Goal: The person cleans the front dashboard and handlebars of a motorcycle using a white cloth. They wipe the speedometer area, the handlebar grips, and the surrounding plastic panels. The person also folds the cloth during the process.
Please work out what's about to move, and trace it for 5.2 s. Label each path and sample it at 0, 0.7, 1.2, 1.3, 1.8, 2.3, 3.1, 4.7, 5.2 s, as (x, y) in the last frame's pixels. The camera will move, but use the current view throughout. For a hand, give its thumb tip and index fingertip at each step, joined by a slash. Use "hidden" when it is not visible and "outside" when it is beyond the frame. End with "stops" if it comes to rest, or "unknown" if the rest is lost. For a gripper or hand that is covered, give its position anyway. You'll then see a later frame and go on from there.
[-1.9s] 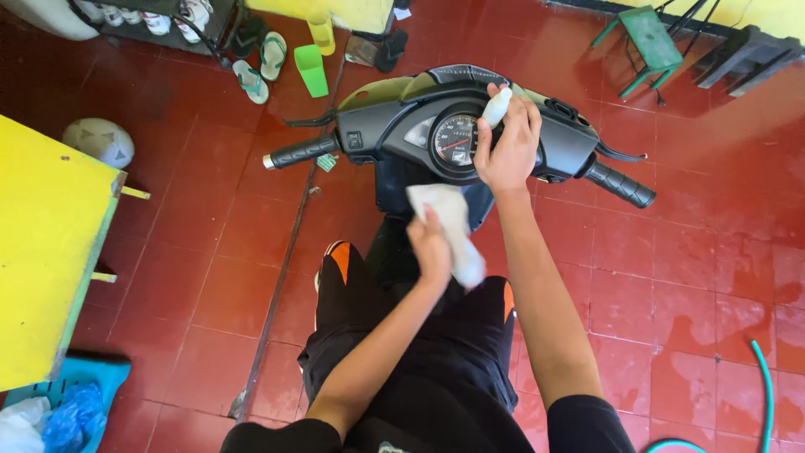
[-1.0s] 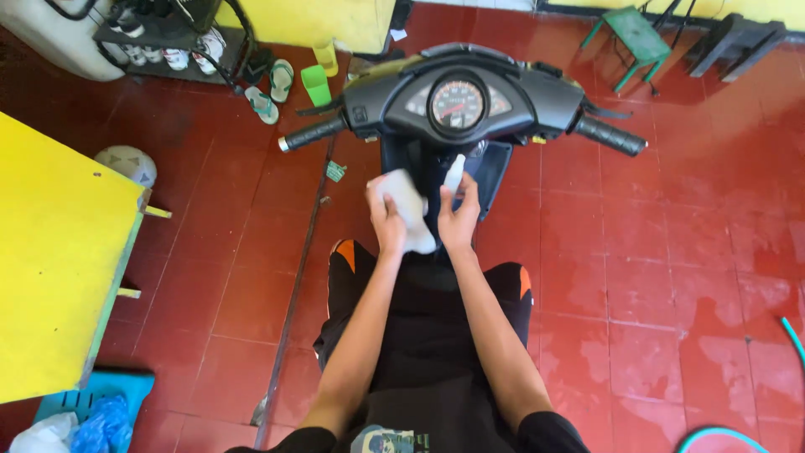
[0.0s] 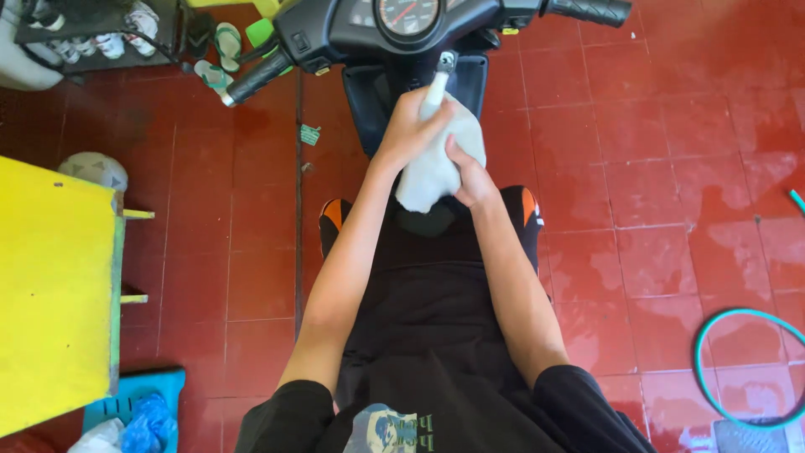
white cloth: (440, 157) (519, 117) (457, 102) (467, 114) (456, 140) (432, 175) (451, 143) hidden (461, 167)
small white spray bottle: (434, 96) outside outside outside outside outside outside outside outside
left hand: (460, 101)/(447, 119) outside outside outside outside outside outside outside outside
right hand: (454, 131)/(440, 130) (517, 99)/(528, 110) (456, 101)/(457, 94) (469, 97)/(471, 103) (455, 135)/(461, 124) (432, 166)/(433, 150) (456, 136)/(465, 128) unknown

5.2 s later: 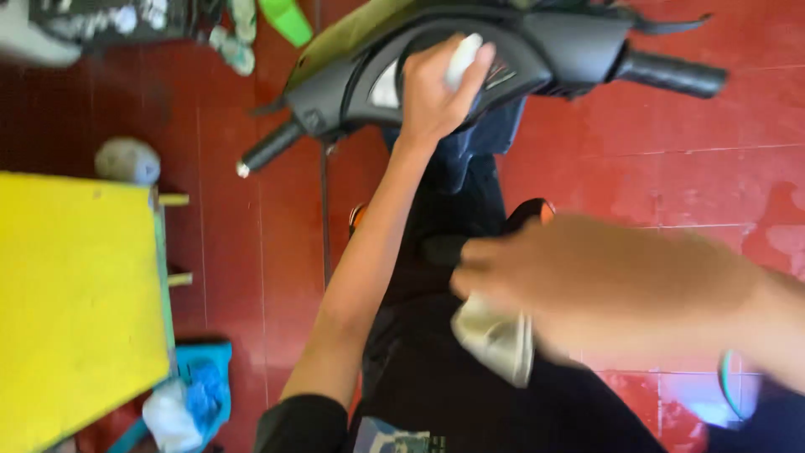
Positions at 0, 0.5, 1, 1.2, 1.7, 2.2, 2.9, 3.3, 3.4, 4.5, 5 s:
white cloth: (494, 336) (500, 173) (468, 178) (512, 159) (447, 154) (468, 170) (450, 147) (475, 171) (503, 160) (465, 151) (477, 195)
small white spray bottle: (462, 60) (457, 93) (416, 96) (383, 94) (376, 97) (381, 96) (417, 84) (417, 91) (421, 88) (428, 91) (427, 93)
left hand: (488, 53)/(472, 73) (477, 92)/(473, 102) (415, 82)/(435, 98) (391, 90)/(401, 93) (380, 88)/(397, 95) (391, 80)/(395, 97) (433, 63)/(426, 86) (437, 73)/(429, 85) (438, 74)/(429, 87) stops
right hand: (550, 307)/(489, 295) (509, 164)/(504, 153) (476, 164)/(471, 157) (506, 158)/(504, 137) (467, 192)/(430, 152) (487, 140)/(488, 131) (480, 117)/(467, 113) (500, 139)/(500, 135) (514, 129)/(518, 125) (491, 135)/(475, 129) (509, 179)/(508, 176)

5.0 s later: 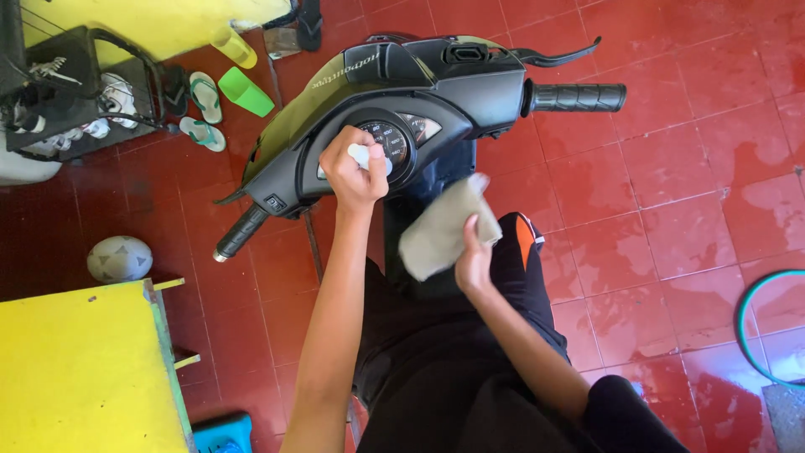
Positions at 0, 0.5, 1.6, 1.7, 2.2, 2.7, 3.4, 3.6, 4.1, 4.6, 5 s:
white cloth: (445, 229) (389, 250) (413, 206) (415, 202) (438, 184) (444, 185) (463, 267) (482, 216) (453, 198) (474, 194) (456, 233)
small white spray bottle: (369, 159) (368, 155) (509, 253) (550, 294) (687, 433) outside (655, 222) (447, 147) (443, 161) (437, 155) (438, 154)
left hand: (379, 143)/(375, 150) (377, 146)/(374, 150) (507, 292)/(512, 267) (621, 436)/(596, 411) unknown
right hand: (471, 210)/(471, 205) (395, 232)/(395, 223) (429, 186)/(431, 178) (434, 183)/(429, 176) (451, 169)/(445, 169) (459, 165)/(453, 169) (494, 215)/(478, 212) (504, 203)/(494, 197) (465, 178)/(459, 179) (487, 178)/(479, 180) (491, 220)/(486, 218)

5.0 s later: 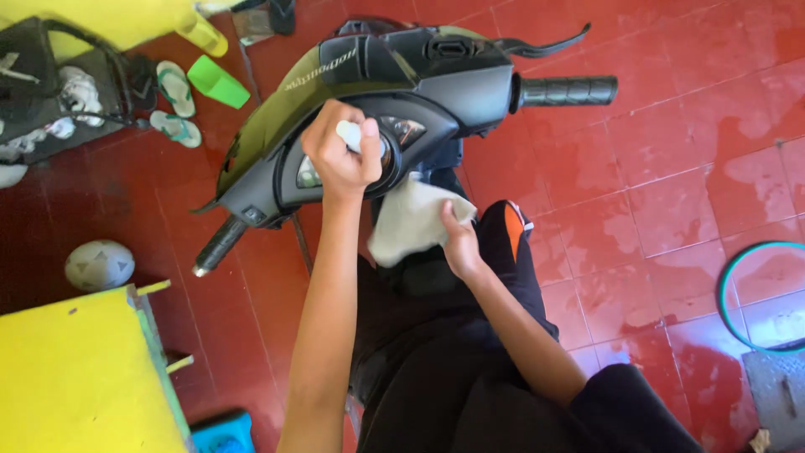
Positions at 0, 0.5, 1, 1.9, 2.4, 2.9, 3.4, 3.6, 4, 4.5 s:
white cloth: (414, 218) (458, 172) (450, 179) (417, 173) (433, 173) (448, 216) (395, 245) (445, 222) (412, 202) (464, 159)
right hand: (449, 202)/(446, 199) (458, 167)/(464, 160) (454, 151)/(459, 156) (404, 174)/(406, 169) (435, 153)/(429, 157) (457, 196)/(453, 193) (411, 233)/(404, 230) (454, 210)/(457, 204) (399, 206)/(401, 198) (444, 170)/(455, 149)

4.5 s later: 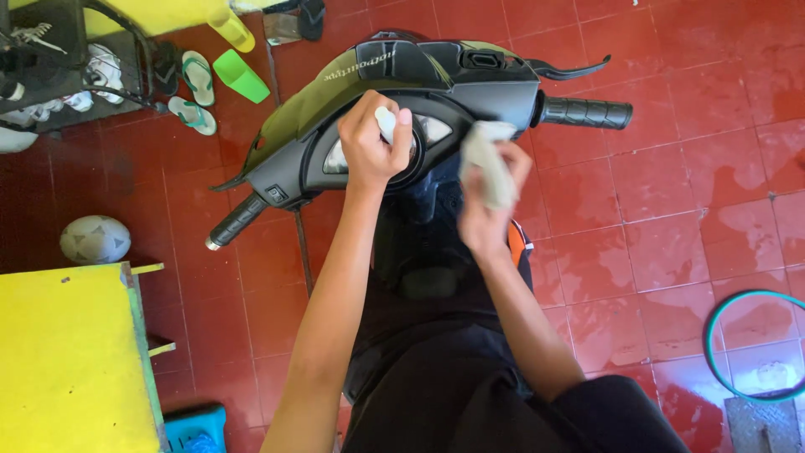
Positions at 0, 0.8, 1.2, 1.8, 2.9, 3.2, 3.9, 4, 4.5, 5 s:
white cloth: (487, 161) (458, 162) (425, 241) (404, 241) (456, 205) (505, 139) (464, 168) (478, 162) (451, 167) (447, 236)
small white spray bottle: (390, 126) (386, 119) (383, 119) (387, 122) (399, 122) (397, 121) (397, 121) (398, 123) (399, 122) (369, 135)
left hand: (404, 106)/(397, 123) (404, 105)/(395, 120) (401, 105)/(394, 121) (402, 106)/(393, 120) (416, 103)/(406, 113) (415, 102)/(406, 113) (414, 104)/(403, 116) (413, 105)/(404, 116) (415, 106)/(407, 118) (375, 116)/(384, 131)
right hand: (467, 170)/(479, 151) (436, 173)/(454, 154) (420, 224)/(421, 207) (423, 221)/(420, 211) (504, 178)/(484, 178) (483, 124)/(488, 125) (472, 146)/(475, 148) (457, 144)/(464, 138) (435, 168)/(428, 160) (466, 220)/(475, 208)

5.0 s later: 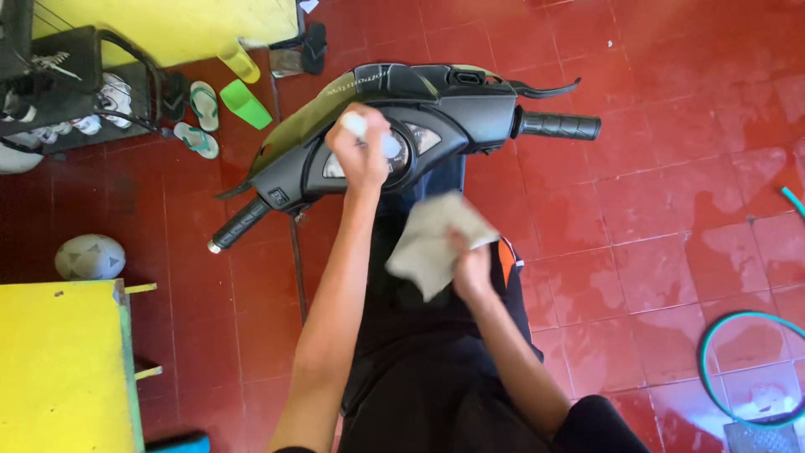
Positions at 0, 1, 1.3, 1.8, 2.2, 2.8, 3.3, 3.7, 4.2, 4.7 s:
white cloth: (436, 243) (387, 257) (387, 263) (376, 284) (364, 263) (367, 207) (368, 203) (358, 210) (285, 248) (308, 178)
small white spray bottle: (370, 135) (361, 301) (352, 280) (381, 269) (346, 128) (362, 129) (365, 122) (370, 122) stops
left hand: (377, 116)/(383, 133) (347, 279)/(381, 284) (358, 272)/(385, 267) (348, 281)/(368, 261) (341, 262)/(361, 252) (342, 196)/(351, 188) (357, 196)/(370, 190) (319, 214)/(335, 196) (326, 235)/(328, 233) (342, 209)/(325, 173)
right hand: (454, 227)/(462, 219) (378, 245)/(375, 233) (394, 256)/(406, 221) (384, 278)/(368, 259) (342, 142)/(338, 112) (352, 142)/(356, 113) (353, 140)/(360, 109) (357, 138)/(365, 107) (362, 139)/(368, 108) (363, 138)/(372, 107)

